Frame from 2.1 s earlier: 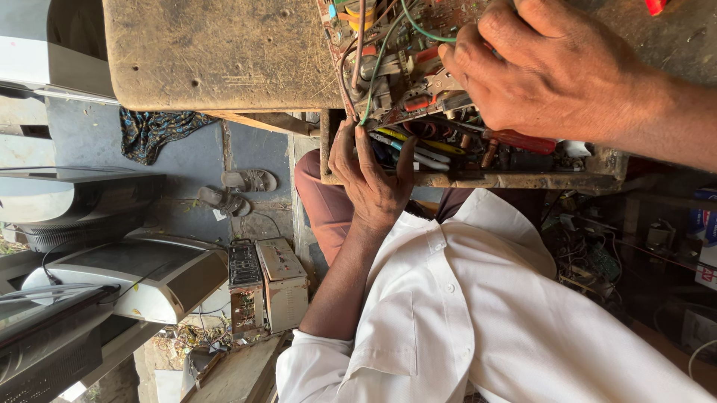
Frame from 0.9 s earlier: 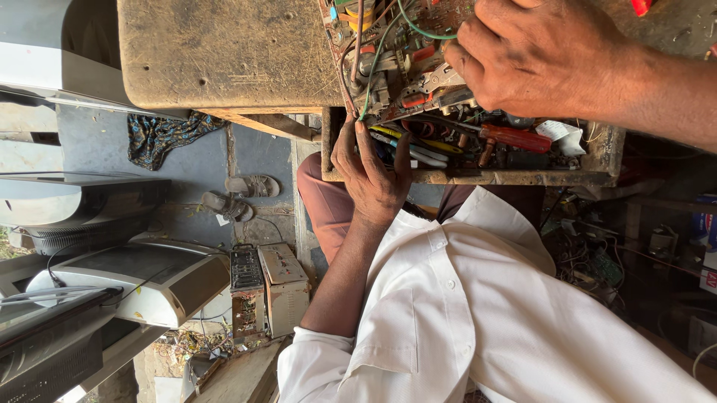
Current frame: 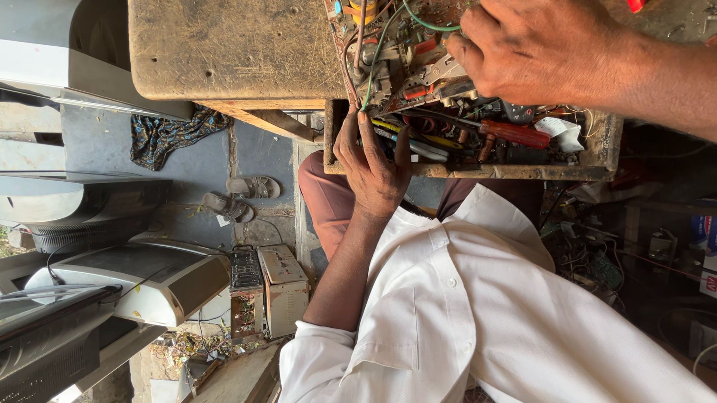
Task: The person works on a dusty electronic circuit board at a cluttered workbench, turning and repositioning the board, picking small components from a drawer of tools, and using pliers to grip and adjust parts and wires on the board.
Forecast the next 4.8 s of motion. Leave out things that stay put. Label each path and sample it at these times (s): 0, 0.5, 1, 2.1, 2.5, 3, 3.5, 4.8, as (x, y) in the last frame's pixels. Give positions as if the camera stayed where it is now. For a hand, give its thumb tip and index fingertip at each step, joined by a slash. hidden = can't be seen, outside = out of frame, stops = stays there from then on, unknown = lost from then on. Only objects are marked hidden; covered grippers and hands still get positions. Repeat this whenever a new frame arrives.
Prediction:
cutting pliers with blue and red handles: hidden hidden (540, 94) (452, 76) (440, 78) (438, 82) (439, 82) (445, 82)
right hand: (481, 37)/(498, 29) (494, 43)/(513, 37) (529, 112)/(516, 109) (478, 96)/(462, 64) (477, 90)/(460, 64) (467, 86)/(457, 61) (471, 80)/(466, 70) (469, 83)/(458, 60)

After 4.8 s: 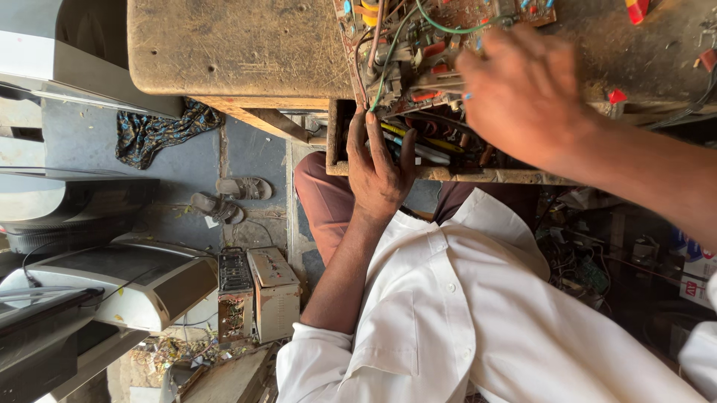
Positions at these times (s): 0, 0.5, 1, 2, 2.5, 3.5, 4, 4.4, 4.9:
cutting pliers with blue and red handles: (457, 84) (619, 14) (601, 9) stops
small metal component: hidden hidden hidden hidden (481, 116) (455, 151) (455, 151) (466, 156) (468, 150)
left hand: (408, 133)/(368, 113) (409, 133)/(368, 112) (408, 132)/(370, 112) (408, 133)/(367, 112) (415, 141)/(366, 127) (443, 158)/(451, 153) (443, 154)/(456, 147) (455, 160)/(464, 156) (452, 152)/(467, 158)
right hand: (482, 86)/(473, 62) (620, 37)/(642, 15) (464, 73)/(474, 60) (466, 61)/(472, 67) (487, 117)/(490, 123) (468, 162)/(471, 146) (467, 163)/(470, 149) (466, 167)/(483, 149) (481, 162)/(487, 149)

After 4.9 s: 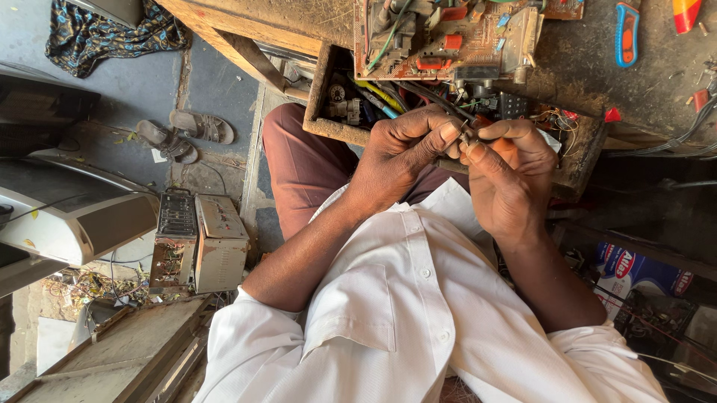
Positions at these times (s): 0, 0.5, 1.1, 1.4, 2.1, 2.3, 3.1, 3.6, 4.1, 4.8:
small metal component: (467, 134) (487, 122) (528, 113) (525, 117) (518, 113) (514, 110) (496, 121) (483, 117) (482, 126) (480, 123)
left hand: (451, 132)/(464, 143) (472, 118)/(480, 130) (511, 102)/(523, 118) (511, 106)/(522, 119) (506, 107)/(510, 116) (504, 107)/(507, 114) (489, 134)/(497, 97) (471, 134)/(483, 100) (476, 136)/(481, 107) (472, 139)/(476, 113)
right hand: (476, 150)/(486, 138) (494, 142)/(504, 126) (530, 117)/(538, 126) (524, 121)/(526, 131) (506, 126)/(532, 116) (507, 124)/(527, 116) (495, 135)/(508, 120) (483, 133)/(494, 111) (478, 138)/(492, 120) (480, 134)/(491, 122)

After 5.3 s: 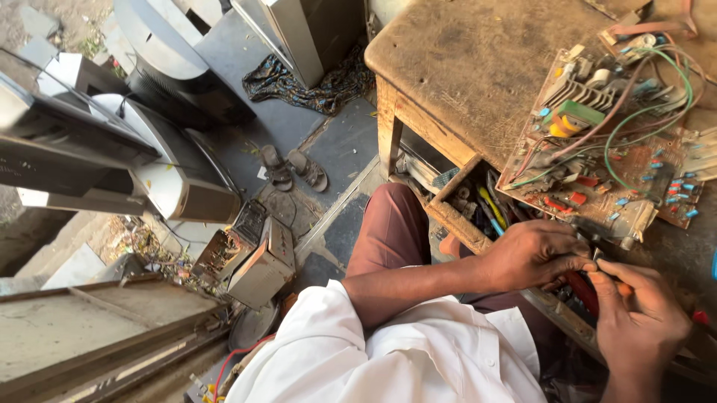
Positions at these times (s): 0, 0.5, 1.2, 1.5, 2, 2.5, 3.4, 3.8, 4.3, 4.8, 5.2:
dusty circuit board with wires: (616, 140) (616, 140) (616, 140) (616, 140) (616, 140) (616, 140) (616, 140) (616, 140) (616, 140) (616, 140) (611, 155)
small metal component: (595, 260) (702, 269) outside hidden hidden hidden hidden hidden hidden hidden hidden
left hand: (582, 268)/(587, 252) (532, 257)/(534, 247) (523, 231)/(527, 221) (525, 230)/(525, 208) (522, 184)/(492, 110) (500, 167)/(468, 97) (496, 160)/(475, 95) (503, 152)/(479, 101) (504, 163)/(483, 118) (508, 159)/(490, 121) (549, 101)/(607, 68)
right hand: (595, 270)/(603, 266) (706, 284)/(715, 282) outside outside outside (715, 228)/outside outside outside outside outside (627, 243)/(670, 242)

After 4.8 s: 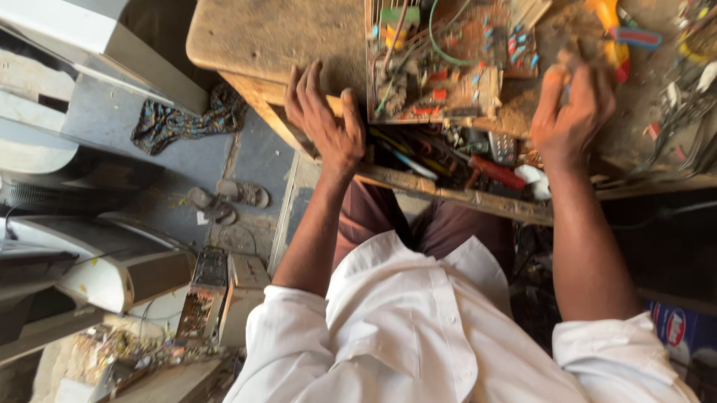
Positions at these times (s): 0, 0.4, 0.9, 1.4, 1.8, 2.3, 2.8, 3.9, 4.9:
dusty circuit board with wires: (450, 39) (446, 43) (436, 41) stops
cutting pliers with blue and red handles: (572, 79) (572, 79) (573, 75) (573, 71) (574, 68) (503, 107) (424, 151) (442, 146) (442, 146)
left hand: (349, 89)/(316, 63) (357, 18)/outside (372, 56)/(374, 22) (404, 99)/(409, 63) (421, 97)/(431, 79) (415, 98)/(431, 79) (432, 93)/(432, 76) stops
right hand: (558, 70)/(560, 61) (482, 112)/(509, 93) (521, 57)/(530, 58) (565, 23)/(581, 4) (573, 81)/(586, 55) (650, 88)/(642, 87) (425, 165)/(432, 145) (462, 119)/(424, 126) (461, 115)/(426, 133)

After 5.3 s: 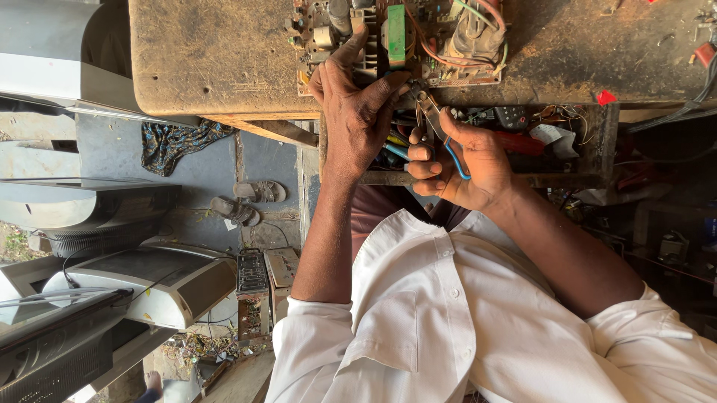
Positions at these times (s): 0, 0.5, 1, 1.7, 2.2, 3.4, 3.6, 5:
cutting pliers with blue and red handles: (437, 134) (431, 149) (447, 172) (419, 156) (417, 143) (427, 140) (427, 139) (478, 146)
left hand: (402, 92)/(405, 73) (402, 90)/(402, 72) (373, 99)/(395, 73) (379, 99)/(394, 73) (380, 96)/(394, 71) (402, 92)/(396, 77) (403, 90)/(399, 75) (385, 100)/(379, 87)
right hand: (449, 107)/(420, 140) (442, 138)/(420, 159) (439, 178)/(429, 172) (415, 152)/(396, 142) (416, 134)/(395, 132) (422, 117)/(410, 142) (421, 117)/(412, 143) (468, 158)/(479, 126)

